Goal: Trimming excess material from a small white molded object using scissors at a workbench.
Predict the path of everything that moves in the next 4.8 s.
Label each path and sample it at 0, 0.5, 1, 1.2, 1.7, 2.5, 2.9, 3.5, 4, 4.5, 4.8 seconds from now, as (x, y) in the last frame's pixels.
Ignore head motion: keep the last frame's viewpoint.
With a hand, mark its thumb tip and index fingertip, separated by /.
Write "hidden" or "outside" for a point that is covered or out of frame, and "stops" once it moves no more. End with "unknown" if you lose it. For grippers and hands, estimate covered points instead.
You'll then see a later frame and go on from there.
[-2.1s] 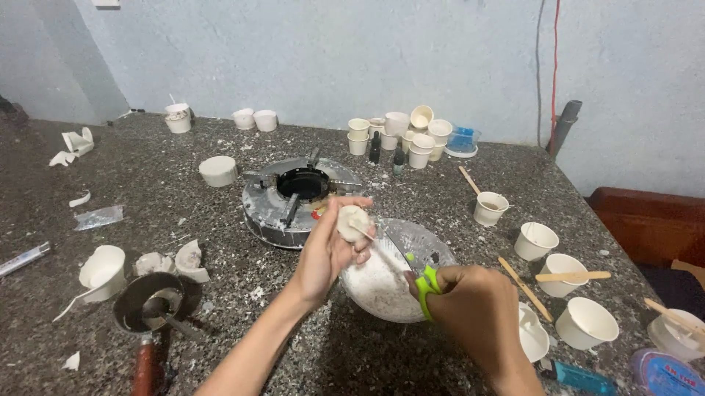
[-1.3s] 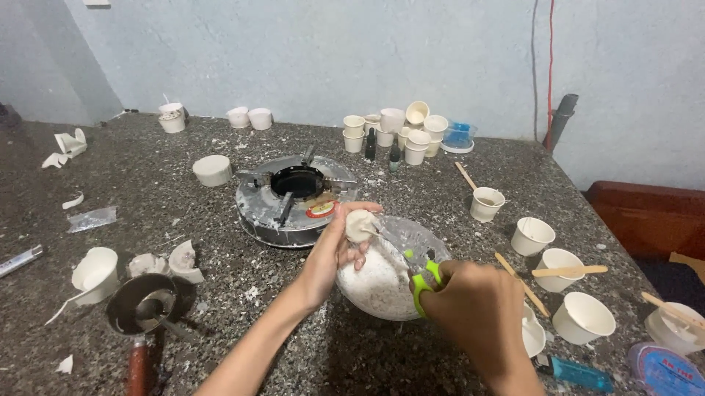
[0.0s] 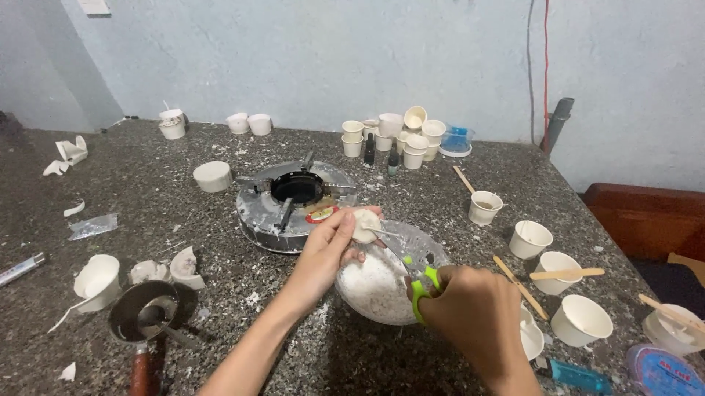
small white molded candle with wick: (365, 225) (360, 231) (353, 231) (349, 232) (353, 227) (356, 236) (350, 237) (351, 227) (360, 234) (353, 235) (349, 234)
left hand: (356, 218)/(379, 210) (385, 250)/(380, 222) (381, 245)/(370, 223) (376, 242)/(367, 225) (384, 245)/(369, 215) (385, 242)/(373, 227) (383, 241)/(367, 232) (389, 247)/(366, 214) (391, 247)/(376, 227) (386, 239)/(367, 227) (386, 241)/(365, 226)
right hand: (424, 284)/(452, 311) (418, 286)/(447, 309) (413, 289)/(441, 312) (414, 288)/(444, 309) (410, 287)/(440, 308) (415, 296)/(436, 312) (415, 291)/(443, 316) (411, 290)/(444, 311) (412, 294)/(447, 313) (417, 295)/(443, 319) (408, 290)/(444, 324)

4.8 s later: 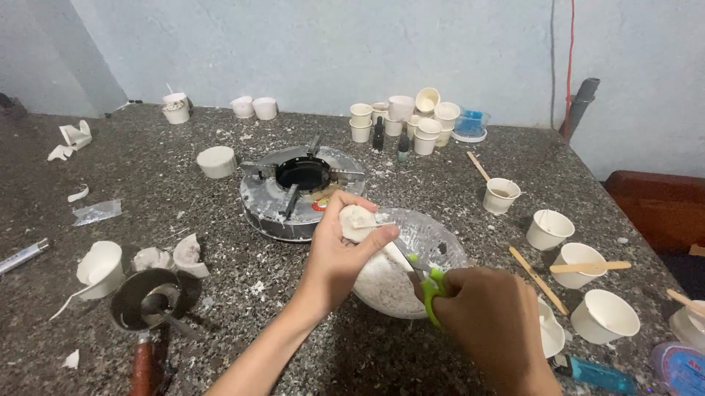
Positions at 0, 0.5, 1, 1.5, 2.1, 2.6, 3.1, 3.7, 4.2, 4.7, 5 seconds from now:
small white molded candle with wick: (357, 222) (369, 221) (365, 224) (360, 224) (367, 221) (358, 225) (352, 205) (367, 212) (367, 215) (357, 211) (360, 211)
left hand: (396, 230)/(374, 213) (402, 236)/(385, 210) (401, 234)/(379, 213) (406, 244)/(374, 216) (402, 236)/(381, 211) (402, 237)/(377, 219) (361, 220)/(364, 190) (332, 201)/(377, 195) (391, 233)/(379, 200) (387, 229)/(367, 193) (395, 238)/(368, 192)
right hand: (419, 282)/(456, 317) (418, 280)/(451, 305) (427, 286)/(450, 307) (426, 282)/(448, 313) (420, 281)/(451, 304) (424, 289)/(444, 313) stops

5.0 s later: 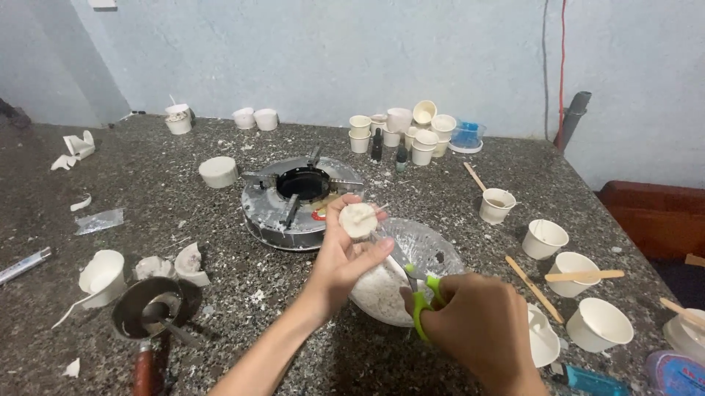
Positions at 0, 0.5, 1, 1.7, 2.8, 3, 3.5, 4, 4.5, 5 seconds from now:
green-handled scissors: (413, 283) (413, 283) (412, 283) (414, 283) (413, 283) (412, 283) (413, 282) (436, 266) (443, 255) (416, 270)
left hand: (392, 246)/(366, 201) (389, 245)/(369, 208) (389, 242)/(361, 201) (391, 246)/(365, 205) (397, 249)/(376, 210) (396, 249)/(376, 211) (394, 247)/(369, 210) (362, 221)/(365, 204) (346, 209)/(379, 200) (349, 207)/(369, 189)
right hand: (406, 294)/(441, 323) (417, 294)/(446, 323) (408, 292)/(447, 322) (419, 295)/(444, 319) (404, 294)/(442, 320) (406, 294)/(444, 319) (408, 288)/(451, 321) (464, 288)/(475, 296) (458, 282)/(478, 293) (422, 296)/(449, 306)

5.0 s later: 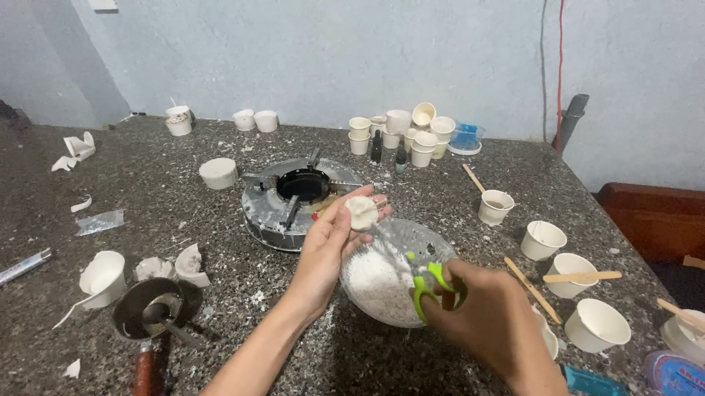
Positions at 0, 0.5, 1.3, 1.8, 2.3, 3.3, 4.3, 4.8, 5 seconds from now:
small white molded candle with wick: (360, 212) (368, 214) (364, 218) (362, 215) (371, 217) (358, 211) (373, 209) stops
left hand: (351, 208)/(370, 190) (359, 214)/(372, 190) (356, 217)/(372, 201) (353, 213)/(366, 194) (361, 215)/(376, 198) (349, 209)/(360, 190) (380, 231)/(368, 194) stops
right hand: (422, 297)/(450, 307) (409, 291)/(436, 305) (410, 292)/(445, 315) (415, 292)/(449, 317) (406, 295)/(446, 310) (402, 303)/(450, 325) (406, 292)/(451, 313) (405, 295)/(450, 314) (406, 296)/(445, 317)

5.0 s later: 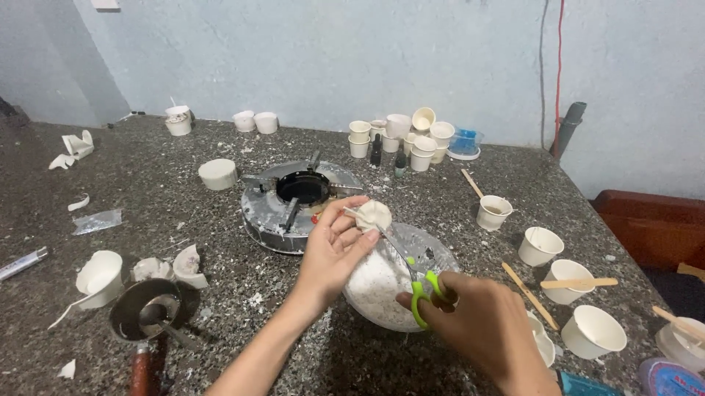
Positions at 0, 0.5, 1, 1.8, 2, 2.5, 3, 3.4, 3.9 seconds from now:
small white molded candle with wick: (373, 217) (366, 215) (368, 215) (371, 226) (366, 225) (357, 219) (361, 221) stops
left hand: (377, 237)/(366, 201) (374, 235)/(369, 192) (378, 236)/(368, 190) (383, 241)/(378, 199) (383, 237)/(378, 203) (375, 230)/(367, 196) (356, 223)/(369, 192) (363, 222)/(372, 194) (376, 231)/(377, 198)
right hand: (404, 300)/(442, 321) (410, 303)/(446, 327) (401, 305)/(460, 321) (402, 308)/(446, 321) (396, 309)/(446, 323) (403, 308)/(449, 334) (399, 310)/(460, 327) (402, 309)/(462, 326) (394, 308)/(447, 331)

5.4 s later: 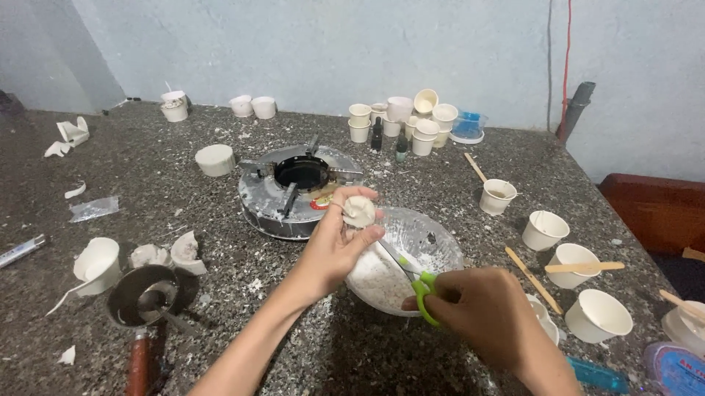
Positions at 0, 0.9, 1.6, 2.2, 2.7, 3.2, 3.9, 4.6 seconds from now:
left hand: (383, 231)/(376, 200) (375, 219)/(386, 186) (389, 239)/(384, 201) (377, 217)/(370, 184) (373, 216)/(384, 199) (341, 199)/(369, 188) (353, 210)/(385, 200) (342, 205)/(375, 192)
right hand: (420, 296)/(444, 330) (396, 302)/(459, 320) (421, 296)/(457, 317) (404, 300)/(462, 317) (404, 299)/(470, 311) (412, 296)/(471, 310) (406, 296)/(466, 312) (403, 299)/(467, 315)

